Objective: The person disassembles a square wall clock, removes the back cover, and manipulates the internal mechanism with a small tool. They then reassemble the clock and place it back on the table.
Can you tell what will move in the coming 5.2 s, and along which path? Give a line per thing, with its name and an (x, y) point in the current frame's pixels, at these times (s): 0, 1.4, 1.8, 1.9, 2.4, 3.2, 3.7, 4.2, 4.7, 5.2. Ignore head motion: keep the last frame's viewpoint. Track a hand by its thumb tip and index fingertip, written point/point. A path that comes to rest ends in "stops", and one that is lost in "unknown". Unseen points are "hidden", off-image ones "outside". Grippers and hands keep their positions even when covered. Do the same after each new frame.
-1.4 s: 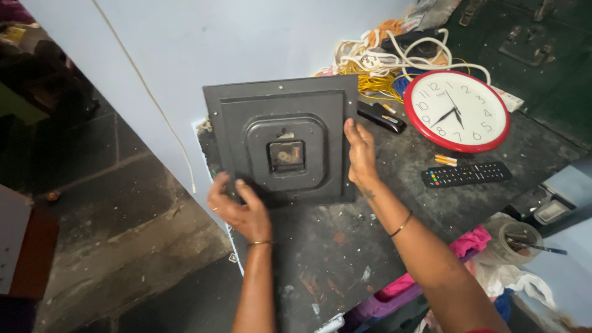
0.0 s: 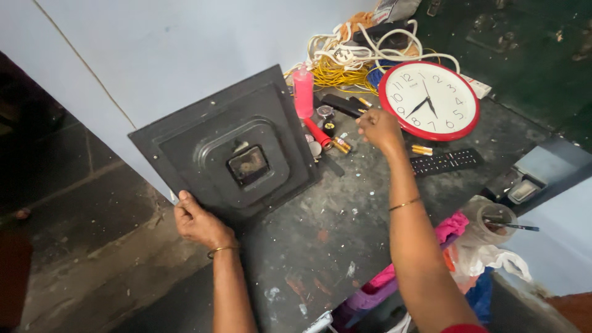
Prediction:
square gold-framed wall clock with black back: (231, 153) (212, 148) (226, 149) (227, 149) (230, 149) (250, 156) stops
small thin metal tool: hidden hidden hidden hidden hidden (317, 126) (267, 158) (250, 168) (269, 160) (272, 159)
left hand: (183, 193)/(198, 204) (170, 207)/(189, 209) (179, 200)/(198, 208) (180, 199)/(198, 208) (182, 199)/(199, 207) (196, 193)/(207, 198) stops
right hand: (359, 120)/(360, 124) (320, 161)/(314, 152) (318, 162)/(319, 156) (318, 163)/(319, 156) (319, 167)/(314, 156) (325, 127)/(325, 122) (276, 159)/(276, 154) (260, 174)/(253, 165) (278, 162)/(275, 157) (280, 159)/(276, 152)

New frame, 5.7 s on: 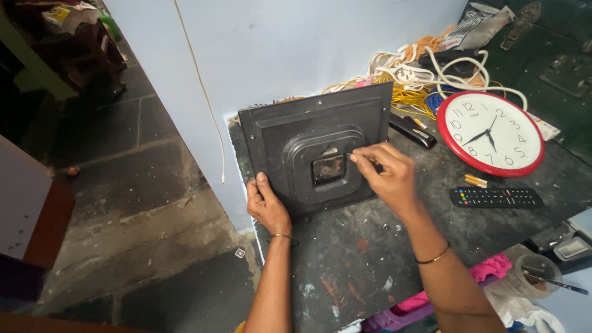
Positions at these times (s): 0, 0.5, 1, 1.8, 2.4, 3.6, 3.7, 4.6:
right hand: (355, 157)/(357, 150) (349, 166)/(352, 162) (361, 157)/(360, 154) (350, 162)/(348, 155) (350, 157)/(349, 153) stops

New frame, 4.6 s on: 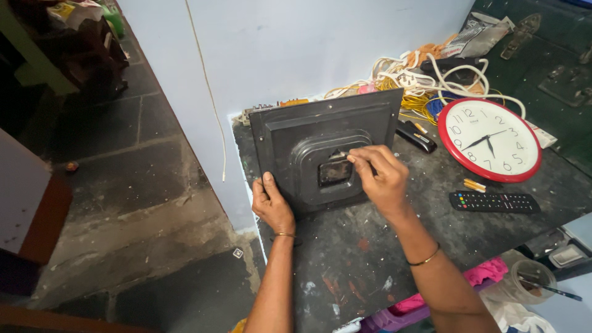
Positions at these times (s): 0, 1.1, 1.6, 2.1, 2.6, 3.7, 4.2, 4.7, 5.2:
small thin metal tool: (344, 154) (326, 172) (319, 182) (327, 183) (322, 188) (350, 181) (345, 184) (348, 180) (342, 184)
right hand: (356, 156)/(354, 151) (331, 172)/(331, 168) (320, 184)/(320, 178) (332, 184)/(331, 183) (328, 189)/(325, 186) (355, 182)/(356, 176) (347, 187)/(348, 183) (354, 183)/(353, 176) (348, 186)/(345, 182)

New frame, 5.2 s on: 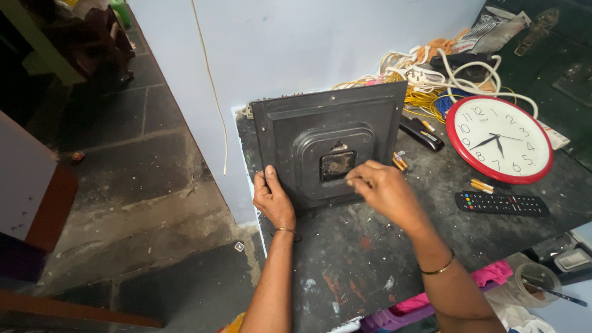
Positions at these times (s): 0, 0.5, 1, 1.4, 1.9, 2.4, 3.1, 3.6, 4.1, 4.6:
right hand: (352, 182)/(350, 178) (356, 179)/(358, 173) (347, 187)/(347, 185) (360, 177)/(358, 173) (357, 182)/(357, 179) (365, 177)/(363, 175) (347, 188)/(347, 185) (354, 182)/(354, 182) stops

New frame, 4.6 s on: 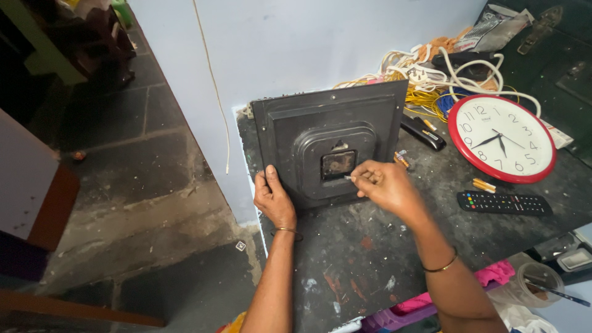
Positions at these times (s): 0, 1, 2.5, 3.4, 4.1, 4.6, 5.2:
small thin metal tool: (349, 178) (327, 182) (326, 181) (334, 181) (336, 182) (347, 181) (409, 137)
right hand: (355, 179)/(354, 178) (334, 184)/(331, 180) (334, 184)/(330, 179) (341, 181)/(338, 178) (343, 183)/(340, 181) (352, 184)/(350, 178) (415, 136)/(415, 133)

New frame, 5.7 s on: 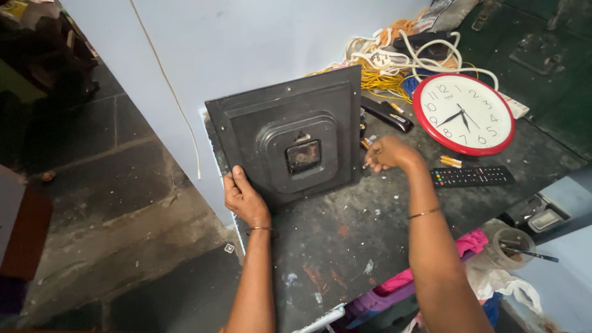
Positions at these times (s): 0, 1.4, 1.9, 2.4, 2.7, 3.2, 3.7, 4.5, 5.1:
square gold-framed wall clock with black back: (290, 139) (291, 139) (295, 137) (357, 71) (332, 78) (241, 124) (242, 141) (258, 135) (259, 134)
left hand: (236, 168)/(242, 174) (235, 168)/(242, 175) (237, 170)/(239, 171) (218, 177)/(217, 174) (229, 172)/(223, 171) (226, 174)/(219, 171) (206, 190)/(198, 184) (226, 173)/(216, 173) (238, 174)/(207, 177)
right hand: (371, 160)/(368, 162) (345, 142)/(338, 133) (353, 138)/(349, 123) (387, 111)/(400, 94) (362, 118)/(381, 102) (281, 150)/(292, 131) (255, 172)/(250, 154) (264, 162)/(257, 148) (270, 164)/(259, 145)

